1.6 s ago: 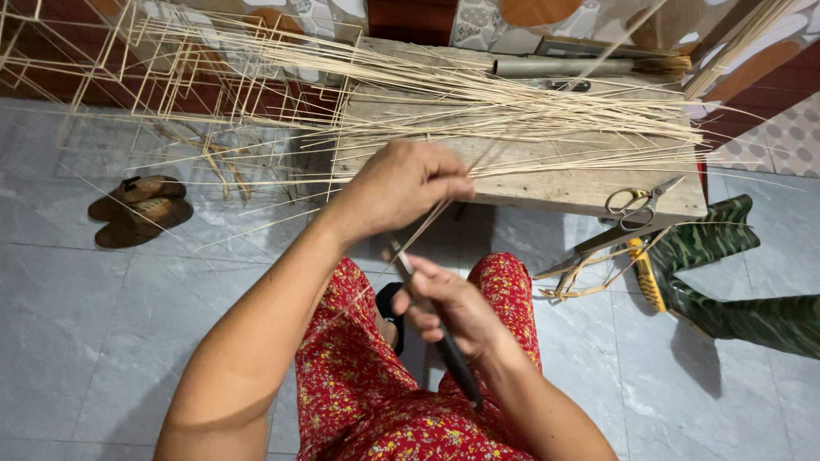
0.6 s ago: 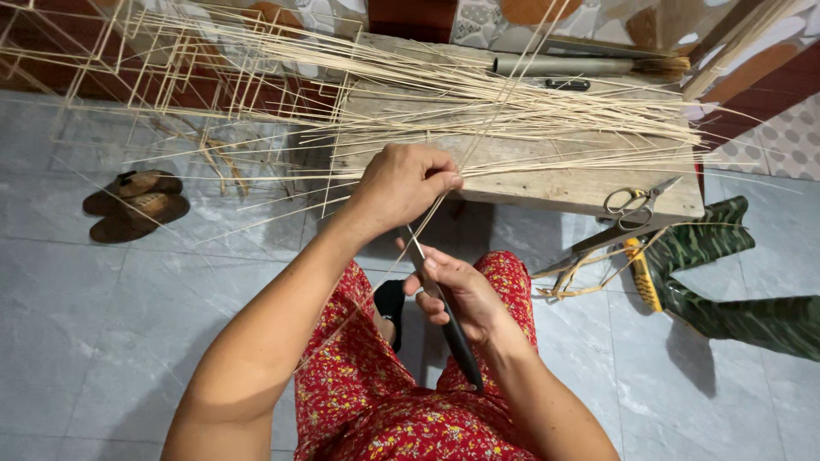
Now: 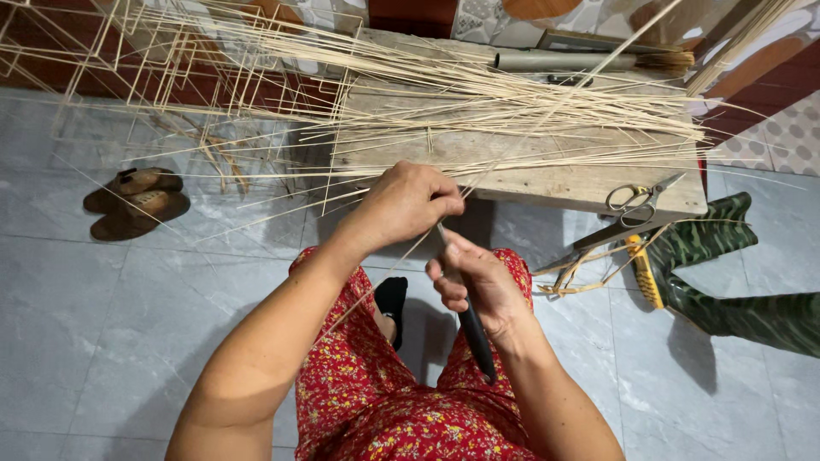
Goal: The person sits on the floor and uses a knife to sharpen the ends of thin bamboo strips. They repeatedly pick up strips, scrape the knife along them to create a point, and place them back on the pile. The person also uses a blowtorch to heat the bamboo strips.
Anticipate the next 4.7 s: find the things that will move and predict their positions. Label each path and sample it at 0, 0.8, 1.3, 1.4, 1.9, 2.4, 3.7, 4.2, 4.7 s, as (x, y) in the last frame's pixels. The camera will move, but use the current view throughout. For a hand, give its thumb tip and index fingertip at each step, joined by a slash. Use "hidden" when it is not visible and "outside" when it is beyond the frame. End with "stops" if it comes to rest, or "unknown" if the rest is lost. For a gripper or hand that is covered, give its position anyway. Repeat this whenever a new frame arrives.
black-handled knife: (465, 307) (425, 345) (472, 328) (487, 323) (483, 236) (583, 212) (662, 164) (636, 168) (580, 192)
thin bamboo strip: (471, 190) (398, 156) (336, 76) (329, 93) (347, 120) (305, 213) hidden hidden hidden
left hand: (465, 200)/(461, 198) outside/(394, 5) outside outside (331, 95)/(334, 98) (272, 174)/(266, 158) (103, 260)/(102, 248) (374, 142)/(381, 129) (436, 143)/(441, 135)
right hand: (446, 252)/(426, 238) (400, 310)/(382, 307) (460, 288)/(445, 284) (482, 280)/(463, 276) (475, 256)/(474, 229) (579, 218)/(579, 210) (652, 169)/(664, 169) (633, 180)/(640, 172) (576, 199)/(576, 189)

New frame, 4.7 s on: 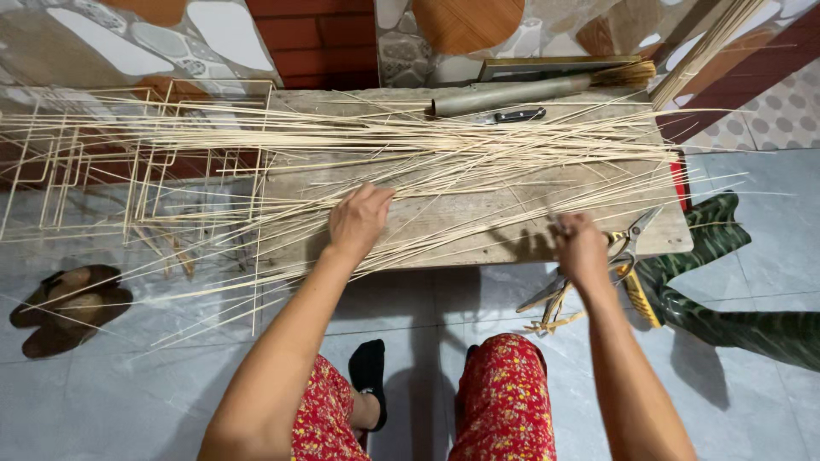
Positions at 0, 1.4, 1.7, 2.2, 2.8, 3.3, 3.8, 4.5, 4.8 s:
black-handled knife: (561, 227) hidden (564, 242) (589, 327) (397, 441) outside outside outside outside
long thin bamboo strip: hidden (377, 139) (412, 251) (411, 335) (360, 430) outside outside stops
left hand: (389, 202)/(393, 193) (318, 149)/(327, 137) (296, 282)/(303, 263) (206, 435)/(206, 423) outside/(388, 425) outside outside outside outside
right hand: (557, 235)/(556, 223) (497, 217)/(492, 204) (571, 203)/(558, 186) (597, 285)/(579, 269) (356, 437)/(353, 435) outside/(469, 380) outside/(470, 425) outside/(464, 429) outside/(463, 426)

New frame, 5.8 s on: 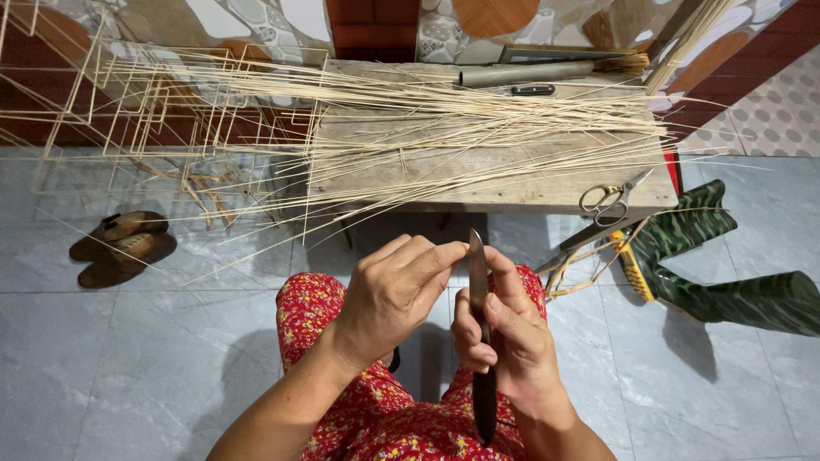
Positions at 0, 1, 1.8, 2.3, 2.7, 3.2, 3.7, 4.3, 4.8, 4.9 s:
black-handled knife: (480, 333) (487, 328) (422, 371) (449, 331) (432, 332) (440, 315) (444, 327) (458, 333) (503, 389) (495, 379)
long thin bamboo strip: (465, 251) (457, 255) (433, 217) (437, 227) (444, 180) (432, 207) (447, 202) (483, 244) (545, 310) (562, 303)
left hand: (450, 266)/(463, 246) (440, 276)/(444, 265) (482, 184)/(458, 189) (425, 254)/(419, 226) (449, 186)/(442, 183) (438, 217)/(424, 194) (461, 186)/(453, 189) (399, 132)/(402, 121) (377, 173)/(381, 167) (375, 163)/(382, 159)
right hand: (494, 301)/(480, 251) (493, 282)/(479, 242) (394, 316)/(377, 297) (421, 270)/(406, 258) (405, 276)/(394, 265) (421, 265)/(405, 251) (414, 273)/(402, 261) (448, 288)/(426, 283) (491, 355)/(466, 337) (488, 357)/(464, 345)

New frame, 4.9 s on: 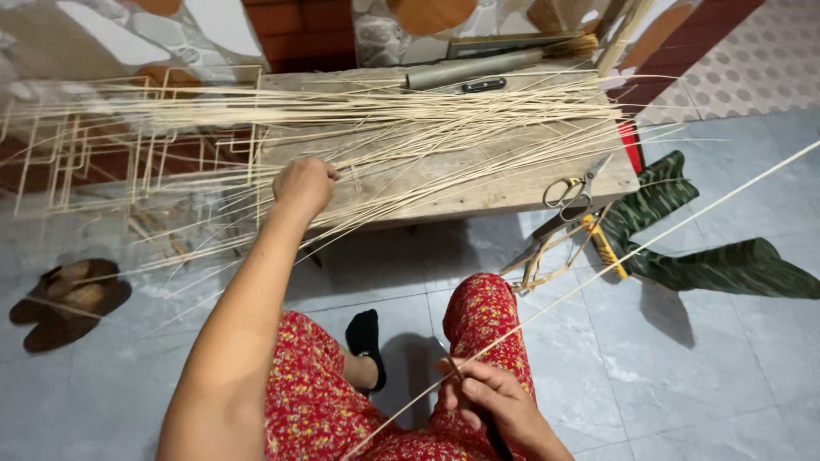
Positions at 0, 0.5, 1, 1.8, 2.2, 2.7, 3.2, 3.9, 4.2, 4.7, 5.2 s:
black-handled knife: (478, 402) (484, 343) (459, 355) (582, 324) (515, 359) (494, 378) (425, 414) (411, 422) (411, 422) (406, 417) (404, 407)
long thin bamboo strip: (538, 314) (509, 262) (474, 273) (477, 302) (473, 309) (427, 315) (443, 356) (450, 355) (451, 355) (450, 350) (450, 338)
left hand: (330, 181)/(337, 176) (401, 244)/(408, 245) (394, 341)/(402, 322) (291, 355)/(290, 346) (315, 353)/(314, 344) (296, 332)/(303, 320) (368, 343)/(363, 331) (376, 355)/(370, 343) (378, 356)/(373, 340) (372, 353)/(365, 339) (370, 336)/(365, 330)
right hand: (468, 381)/(444, 368) (482, 304)/(454, 294) (440, 327)/(430, 299) (608, 286)/(595, 261) (527, 318)/(506, 290) (493, 322)/(472, 310) (407, 389)/(384, 337) (392, 401)/(373, 344) (392, 401)/(373, 344) (386, 393)/(375, 344) (385, 370)/(373, 332)

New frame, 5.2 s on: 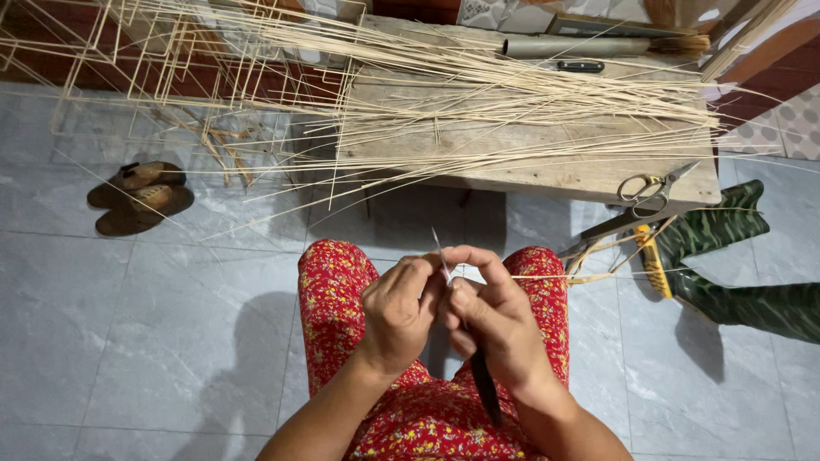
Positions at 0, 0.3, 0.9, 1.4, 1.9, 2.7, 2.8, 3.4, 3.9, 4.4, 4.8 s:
black-handled knife: (468, 330) (475, 330) (475, 333) (472, 333) (467, 333) (467, 336) (470, 335) (476, 331) (466, 299) (507, 322) (525, 299)
long thin bamboo strip: (525, 277) (534, 288) (535, 303) (535, 307) (525, 295) (526, 304) (526, 310) (531, 304) (533, 277) (506, 257) (519, 248)
left hand: (446, 262)/(445, 253) (438, 273)/(443, 267) (433, 268)/(433, 271) (431, 266)/(430, 266) (423, 261)/(426, 257) (416, 257)/(421, 252) (418, 260)/(423, 255) (420, 255)/(418, 248) (426, 262)/(431, 256) (400, 311)/(404, 306) (347, 322)/(349, 284)
right hand: (458, 293)/(448, 259) (479, 292)/(455, 260) (479, 289)/(448, 264) (473, 291)/(446, 272) (455, 303)/(442, 254) (450, 311)/(442, 258) (451, 309)/(439, 258) (454, 300)/(450, 253) (453, 300)/(475, 279) (506, 280)/(511, 251) (518, 273)/(533, 238)

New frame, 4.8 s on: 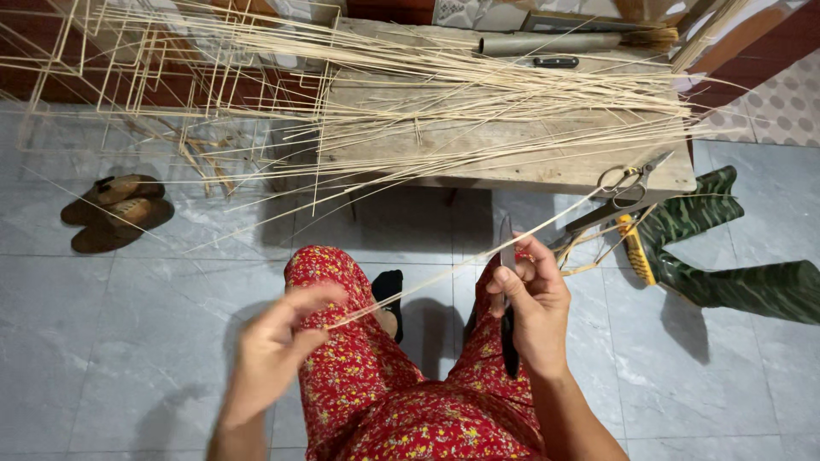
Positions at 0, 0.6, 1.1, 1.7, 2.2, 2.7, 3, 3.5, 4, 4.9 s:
black-handled knife: (509, 297) (485, 301) (480, 305) (483, 307) (484, 302) (485, 303) (484, 308) (529, 288) (488, 289) (487, 281)
long thin bamboo strip: (500, 247) (502, 230) (482, 209) (477, 223) (515, 222) (517, 217) (520, 218) (542, 231) (524, 212) (517, 200)
left hand: (332, 330)/(331, 292) (454, 266)/(454, 224) (426, 251)/(435, 255) (433, 267)/(440, 269) (445, 281)/(453, 285) (452, 291)/(458, 301) (445, 300)/(454, 320) (429, 338)/(437, 357) (458, 288)/(463, 281) (434, 284)/(448, 294)
right hand: (501, 272)/(514, 236) (471, 268)/(483, 235) (460, 288)/(465, 245) (465, 299)/(459, 252) (466, 290)/(467, 241) (469, 287)/(468, 251) (472, 293)/(469, 262) (524, 265)/(519, 245) (476, 277)/(475, 254) (473, 264)/(473, 244)

